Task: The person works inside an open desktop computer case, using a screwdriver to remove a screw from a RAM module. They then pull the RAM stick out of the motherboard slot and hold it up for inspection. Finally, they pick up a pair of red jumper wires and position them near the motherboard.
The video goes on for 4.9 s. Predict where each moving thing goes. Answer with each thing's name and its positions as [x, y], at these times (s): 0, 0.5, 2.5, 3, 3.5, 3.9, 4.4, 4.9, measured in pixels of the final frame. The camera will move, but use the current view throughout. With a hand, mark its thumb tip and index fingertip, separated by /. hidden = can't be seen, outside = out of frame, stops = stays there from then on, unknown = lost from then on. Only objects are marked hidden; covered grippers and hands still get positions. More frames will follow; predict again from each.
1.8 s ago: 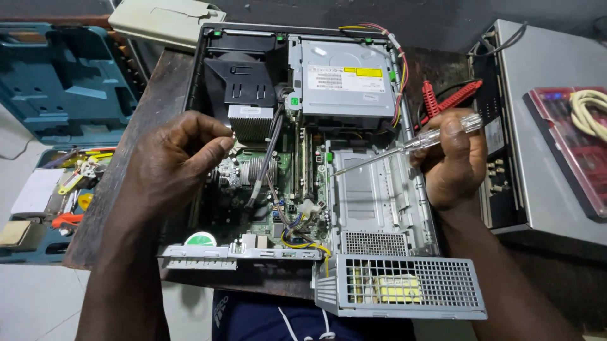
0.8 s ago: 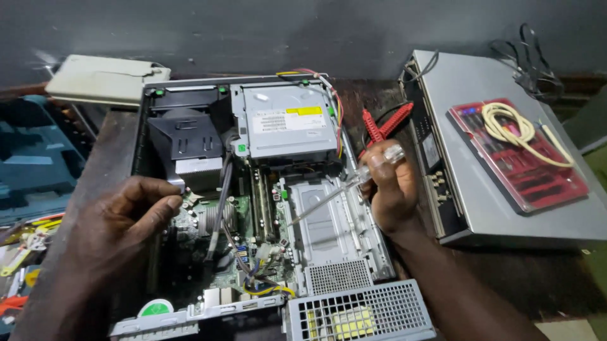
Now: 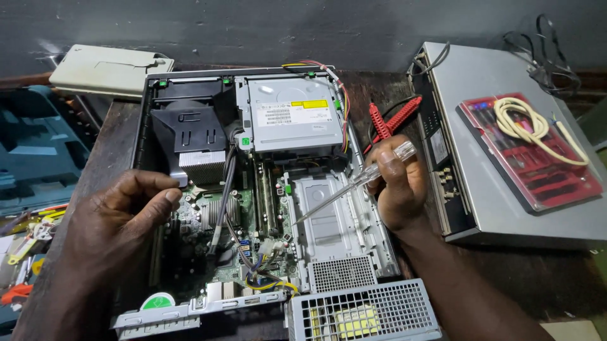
clear-handled screwdriver: [360, 180] [361, 180] hidden hidden hidden [308, 155] [314, 179] [311, 178]

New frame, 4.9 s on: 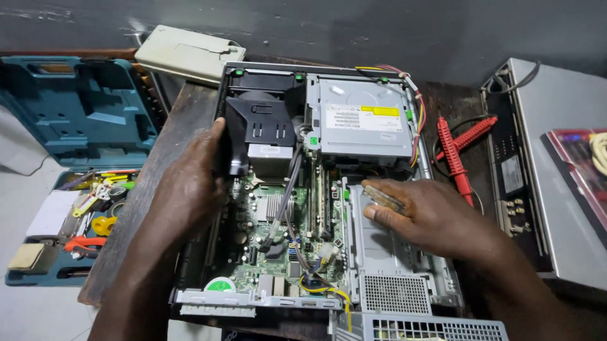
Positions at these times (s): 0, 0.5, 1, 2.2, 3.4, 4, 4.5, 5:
clear-handled screwdriver: [382, 198] [385, 197] [386, 197] [386, 196] [386, 196] [390, 188] stops
gray SATA cable: [288, 189] [288, 189] [288, 189] [288, 189] [288, 189] [288, 189] [288, 196] [335, 175]
bundle of colored power wires with white connector: [296, 246] [296, 246] [296, 246] [296, 246] [296, 246] [296, 246] [296, 246] [326, 219]
left hand: [217, 183]/[222, 118] [231, 177]/[229, 142] [235, 176]/[231, 145] [239, 179]/[233, 145] [238, 178]/[233, 145] [252, 162]/[260, 131] [284, 177]/[308, 167] [316, 160]/[316, 152]
right hand: [373, 209]/[359, 184] [373, 208]/[368, 184] [374, 208]/[370, 185] [374, 209]/[369, 185] [374, 210]/[368, 187] [379, 202]/[368, 195] [385, 200]/[370, 190] [382, 201]/[375, 197]

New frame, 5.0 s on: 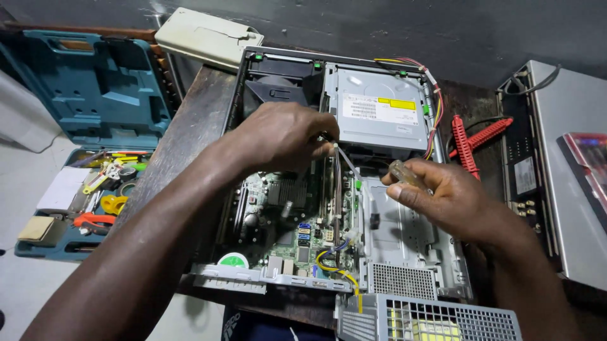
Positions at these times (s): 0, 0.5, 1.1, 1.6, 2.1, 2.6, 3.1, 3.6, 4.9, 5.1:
gray SATA cable: [347, 163] [339, 181] [337, 179] [337, 182] [335, 181] [334, 187] [361, 161] [355, 93] [342, 164] [339, 168]
bundle of colored power wires with white connector: [338, 204] [326, 202] [326, 204] [326, 206] [324, 207] [310, 220] stops
left hand: [331, 146]/[331, 139] [321, 147]/[328, 147] [325, 145]/[331, 147] [323, 145]/[331, 147] [320, 146]/[332, 149] [325, 144]/[336, 146] [349, 164]/[345, 161] [351, 116]/[346, 118] [312, 52]/[329, 68] [308, 53]/[321, 60]
right hand: [393, 190]/[386, 187] [388, 189]/[383, 175] [393, 184]/[398, 185] [391, 179]/[395, 185] stops

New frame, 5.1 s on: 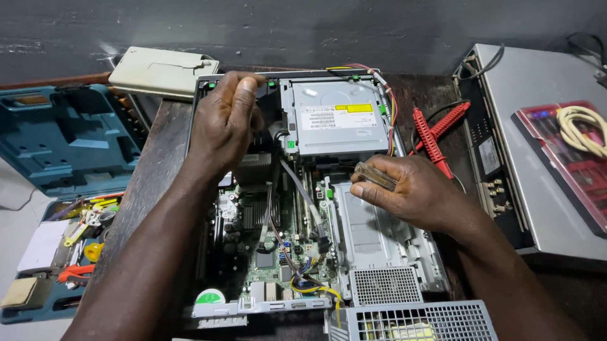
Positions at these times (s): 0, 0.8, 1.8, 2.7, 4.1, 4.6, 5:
clear-handled screwdriver: [376, 176] [376, 176] [427, 126] [461, 107] [429, 166] [428, 165] [417, 166]
left hand: [247, 80]/[264, 82] [274, 146]/[279, 145] [299, 139]/[286, 141] [298, 137]/[286, 140] [297, 141]/[283, 141] stops
right hand: [351, 185]/[360, 191] [355, 184]/[358, 185] [398, 132]/[404, 128] [449, 107]/[437, 110] [404, 170]/[407, 164] [414, 159]/[415, 162] [415, 159]/[419, 158]

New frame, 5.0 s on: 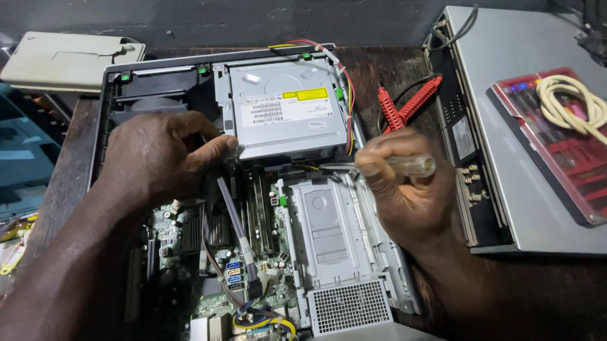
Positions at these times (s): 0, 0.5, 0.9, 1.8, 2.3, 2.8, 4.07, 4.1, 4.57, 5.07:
clear-handled screwdriver: [370, 168] [366, 170] [364, 172] [325, 218] [320, 221] [321, 217] [318, 232] [320, 234] [348, 217] [345, 213]
gray SATA cable: [232, 211] [232, 211] [200, 190] [197, 211] [198, 213] [200, 210] [207, 210] [206, 212] [191, 218] [212, 193]
bundle of colored power wires with white connector: [218, 270] [218, 270] [243, 285] [262, 305] [261, 306] [264, 306] [270, 305] [270, 307] hidden hidden
left hand: [233, 141]/[217, 142] [265, 219]/[243, 197] [233, 281]/[210, 290] [248, 267]/[245, 284] [248, 267]/[247, 289] [253, 271]/[261, 265] [254, 281]/[246, 290] [254, 282]/[245, 290] [251, 272]/[234, 292] [242, 231]/[263, 237]
right hand: [367, 160]/[373, 157] [363, 163]/[367, 159] [368, 158]/[376, 156] [336, 221]/[343, 192] [335, 204]/[328, 202] [334, 203]/[340, 189] [328, 217]/[331, 205] [331, 216]/[335, 204] [372, 171]/[368, 171] [369, 165]/[369, 167]

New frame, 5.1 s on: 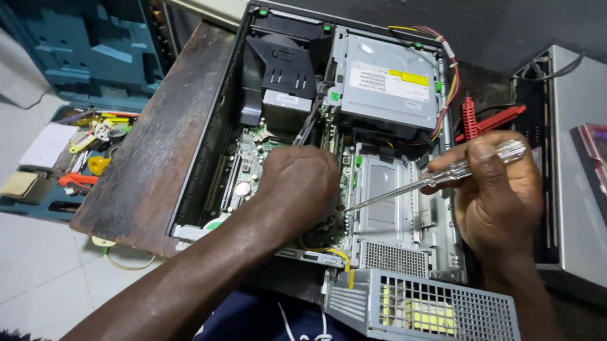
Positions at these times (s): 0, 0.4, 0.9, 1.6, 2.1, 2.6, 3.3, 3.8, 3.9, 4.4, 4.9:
clear-handled screwdriver: [436, 178] [439, 180] [443, 180] [446, 181] [398, 143] [402, 153] [342, 52] [381, 75] stops
left hand: [310, 178]/[326, 190] [310, 168]/[304, 193] [334, 187]/[320, 213] [329, 185]/[319, 193] [315, 199]/[307, 203] [313, 200]/[309, 203] [313, 199]/[311, 197] [314, 199]/[310, 201] [314, 199]/[309, 202] [312, 198]/[307, 200] [312, 198]/[304, 198]
right hand: [479, 142]/[476, 145] [472, 151]/[471, 149] [465, 152]/[465, 152] [464, 152]/[463, 151] [373, 162]/[360, 158] [402, 100]/[389, 122] [336, 65]/[337, 38] [357, 159]/[339, 155] [345, 176]/[338, 176] [336, 187]/[335, 188] [340, 181]/[325, 185]

